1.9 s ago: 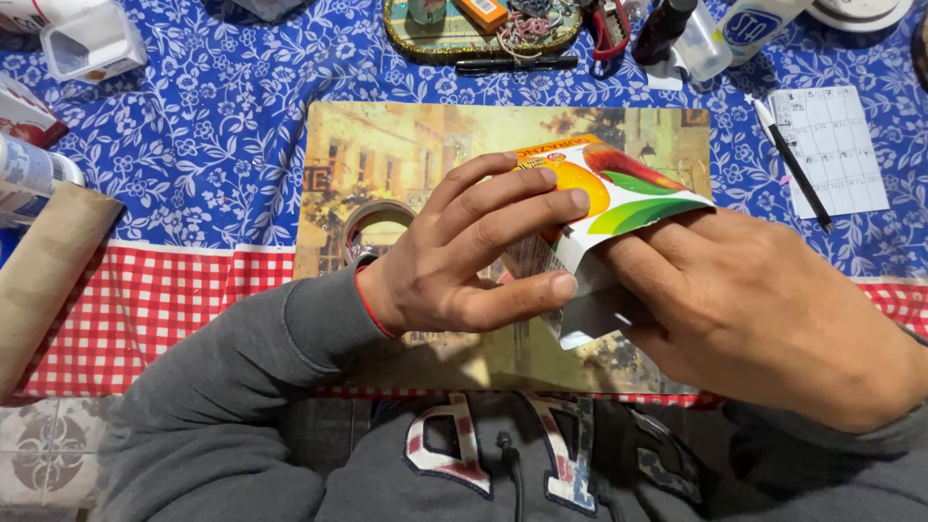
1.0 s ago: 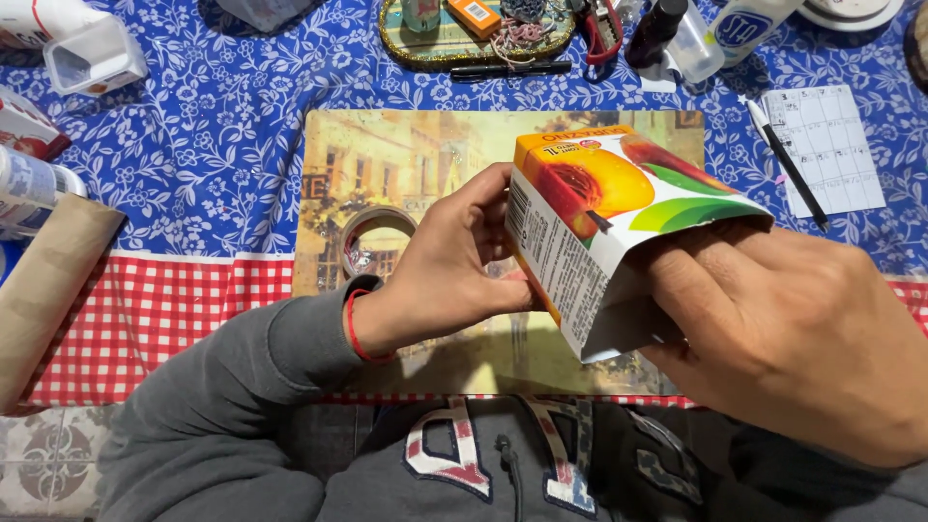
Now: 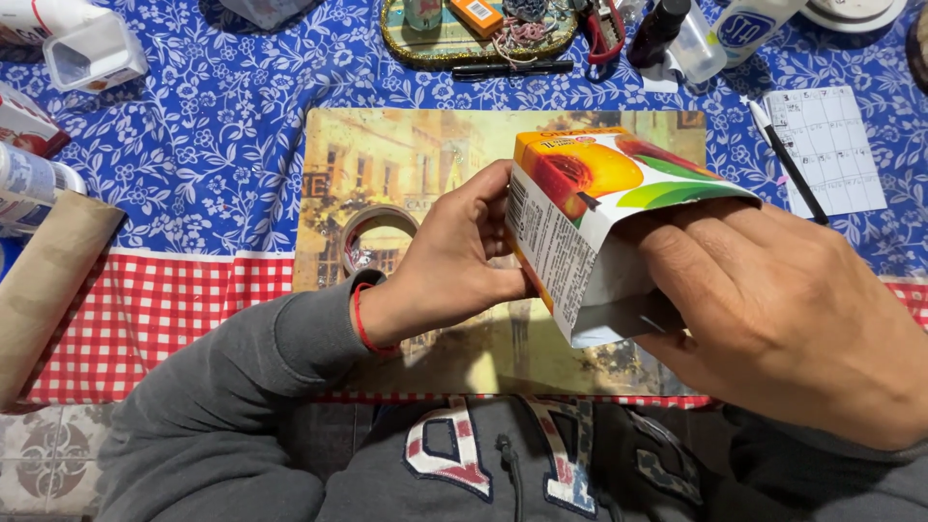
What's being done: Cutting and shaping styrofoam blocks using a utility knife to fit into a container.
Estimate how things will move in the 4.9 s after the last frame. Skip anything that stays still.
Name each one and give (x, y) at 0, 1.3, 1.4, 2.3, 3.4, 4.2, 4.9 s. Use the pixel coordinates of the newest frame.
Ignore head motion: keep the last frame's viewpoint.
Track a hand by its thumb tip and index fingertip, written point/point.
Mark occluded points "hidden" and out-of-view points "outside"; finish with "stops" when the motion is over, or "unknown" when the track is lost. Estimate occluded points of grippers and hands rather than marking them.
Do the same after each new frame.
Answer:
cut-open peach juice carton: (609, 229) (617, 245) (618, 246) (599, 225) (595, 230) (595, 231) (589, 215)
white styrofoam block: (619, 274) hidden hidden (592, 270) (575, 263) (575, 265) (731, 251)
left hand: (559, 288)/(562, 197) (564, 292)/(564, 188) (563, 291)/(564, 190) (556, 274)/(548, 172) (551, 275)/(566, 179) (541, 280)/(565, 178) (530, 255)/(539, 155)
right hand: (641, 325)/(653, 254) (659, 356)/(664, 327) (659, 354)/(663, 326) (629, 326)/(625, 254) (618, 312)/(594, 228) (585, 338)/(557, 237) (764, 285)/(750, 173)

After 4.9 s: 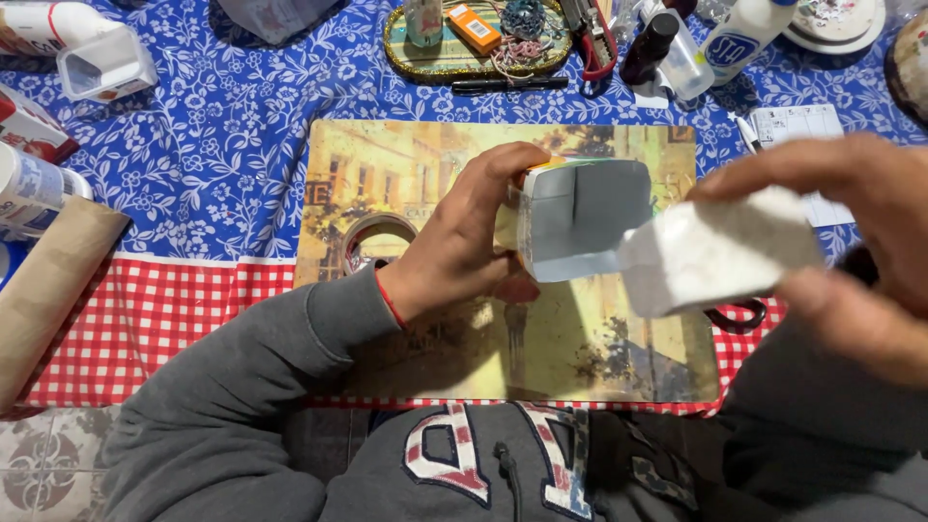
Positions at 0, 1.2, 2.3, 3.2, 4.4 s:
cut-open peach juice carton: (583, 220) (587, 233) (590, 233) (573, 248) (583, 254)
white styrofoam block: (718, 252) (581, 248) (576, 265) (565, 262) (567, 272)
left hand: (526, 260)/(535, 162) (548, 280)/(558, 179) (547, 271)/(557, 184) (513, 278)/(550, 193) (525, 287)/(550, 204)
right hand: (749, 284)/(734, 179) (612, 293)/(593, 215) (606, 295)/(593, 235) (586, 264)/(572, 224) (610, 298)/(607, 250)

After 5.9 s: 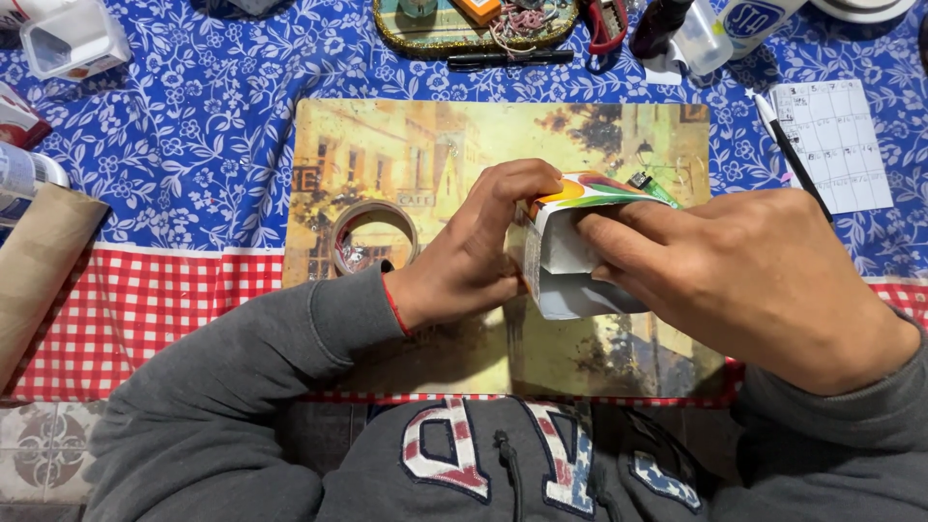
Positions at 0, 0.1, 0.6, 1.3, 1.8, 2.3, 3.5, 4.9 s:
cut-open peach juice carton: (592, 242) (591, 242) (591, 239) (589, 236) (587, 247) (590, 249) (580, 257) (595, 250)
white styrofoam block: (573, 248) (572, 248) (571, 247) (571, 252) (570, 256) (569, 250) (571, 272) (578, 254)
right hand: (624, 274)/(612, 229) (622, 273)/(610, 227) (585, 288)/(597, 220) (617, 268)/(595, 202) (636, 262)/(624, 236) (629, 254)/(584, 223) (629, 266)/(575, 244) (762, 188)/(713, 179)

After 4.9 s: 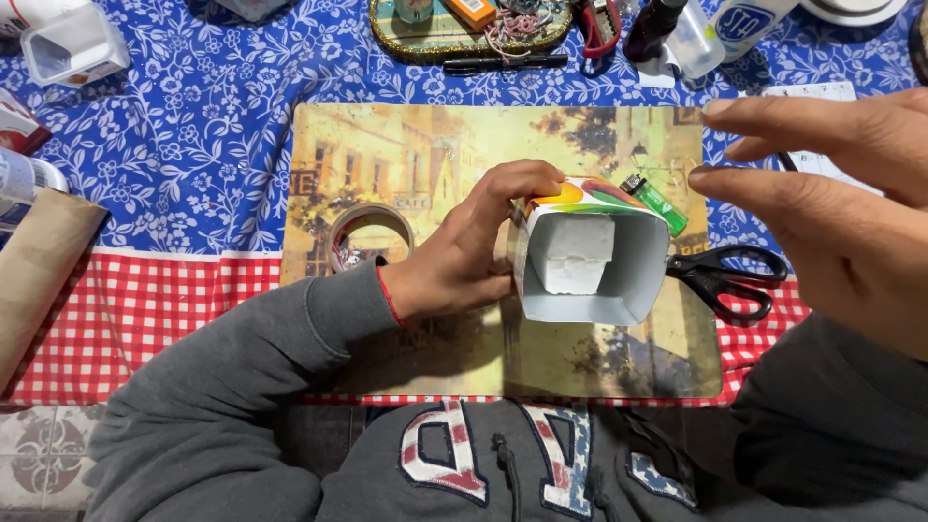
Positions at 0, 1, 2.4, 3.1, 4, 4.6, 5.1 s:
left hand: (520, 274)/(553, 188) (516, 272)/(549, 183) (518, 281)/(529, 170) (527, 278)/(553, 184) (520, 268)/(547, 176) (524, 274)/(553, 185) (522, 273)/(551, 187)
right hand: (754, 187)/(705, 180) (665, 254)/(598, 226) (627, 274)/(572, 243) (606, 275)/(593, 236) (584, 271)/(610, 228) (584, 264)/(609, 236) (586, 262)/(601, 237)

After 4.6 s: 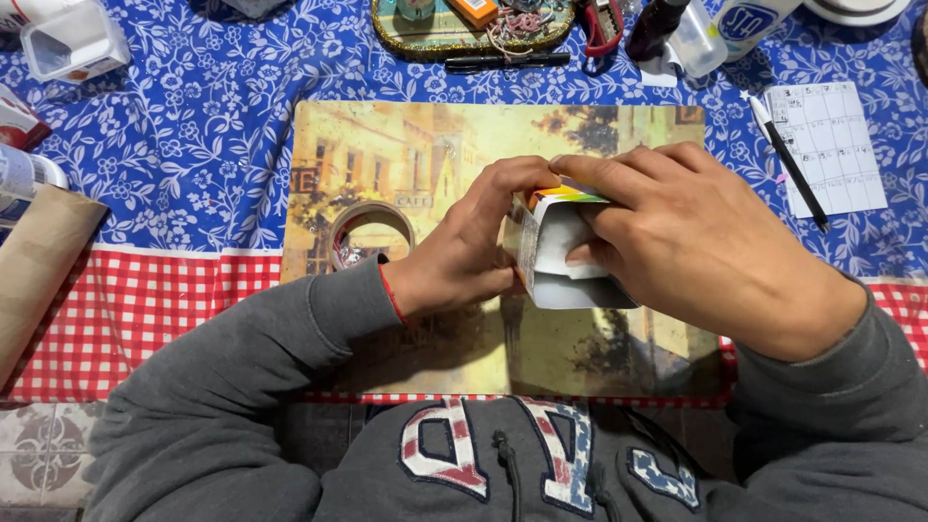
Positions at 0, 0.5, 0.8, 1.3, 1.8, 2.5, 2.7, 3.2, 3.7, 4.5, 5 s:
cut-open peach juice carton: (580, 246) (579, 247) (588, 243) (590, 239) (566, 237) (543, 236) (542, 244) (557, 257) stops
white styrofoam block: (568, 245) (568, 250) (572, 249) (577, 244) (554, 250) (532, 249) (534, 253) stops
left hand: (525, 273)/(554, 184) (522, 272)/(552, 186) (520, 271)/(552, 183) (543, 272)/(533, 181) (548, 280)/(517, 194) (536, 284)/(501, 168) (527, 283)/(514, 183) (527, 285)/(532, 201) (528, 290)/(527, 199) (528, 283)/(528, 201) (521, 282)/(529, 202)
right hand: (584, 264)/(610, 236) (587, 262)/(602, 236) (627, 261)/(625, 222) (643, 360)/(628, 284) (603, 291)/(560, 219) (615, 257)/(555, 238) (612, 274)/(578, 246) (582, 306)/(556, 258) (566, 281)/(570, 247) (562, 296)/(552, 259) (574, 278)/(541, 251)

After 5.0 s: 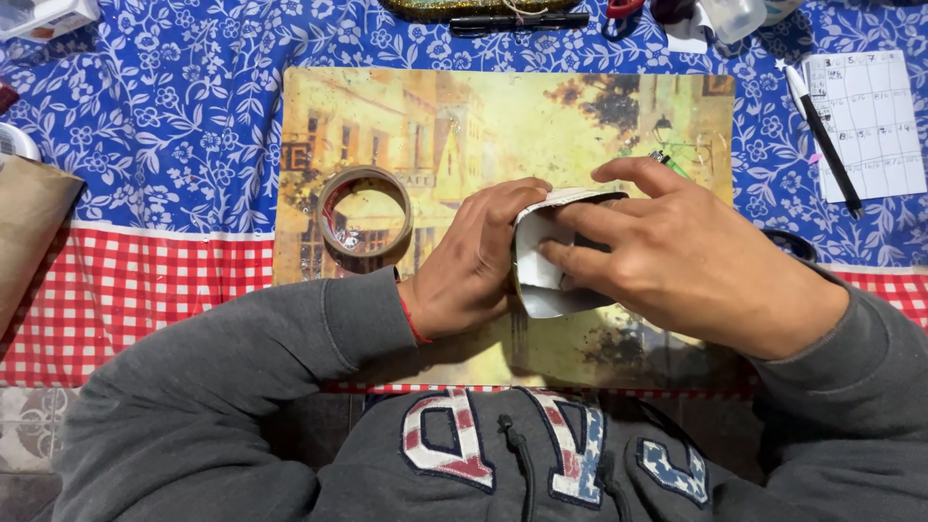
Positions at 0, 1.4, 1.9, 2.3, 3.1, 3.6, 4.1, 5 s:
cut-open peach juice carton: (570, 249) (569, 249) (569, 249) (570, 248) (568, 252) (568, 252) (568, 249) (557, 215)
white styrofoam block: (545, 255) (549, 255) (549, 255) (550, 255) (551, 259) (552, 249) (553, 249) (540, 232)
left hand: (527, 275)/(539, 193) (534, 273)/(539, 191) (539, 277)/(538, 191) (535, 274)/(538, 191) (540, 273)/(540, 193) (545, 275)/(540, 193) (540, 279)/(537, 191) (552, 291)/(514, 156)
right hand: (586, 278)/(551, 248) (594, 290)/(568, 261) (593, 288)/(567, 261) (590, 289)/(564, 258) (601, 281)/(571, 263) (628, 256)/(569, 257) (624, 259)/(560, 258) (616, 233)/(558, 234)

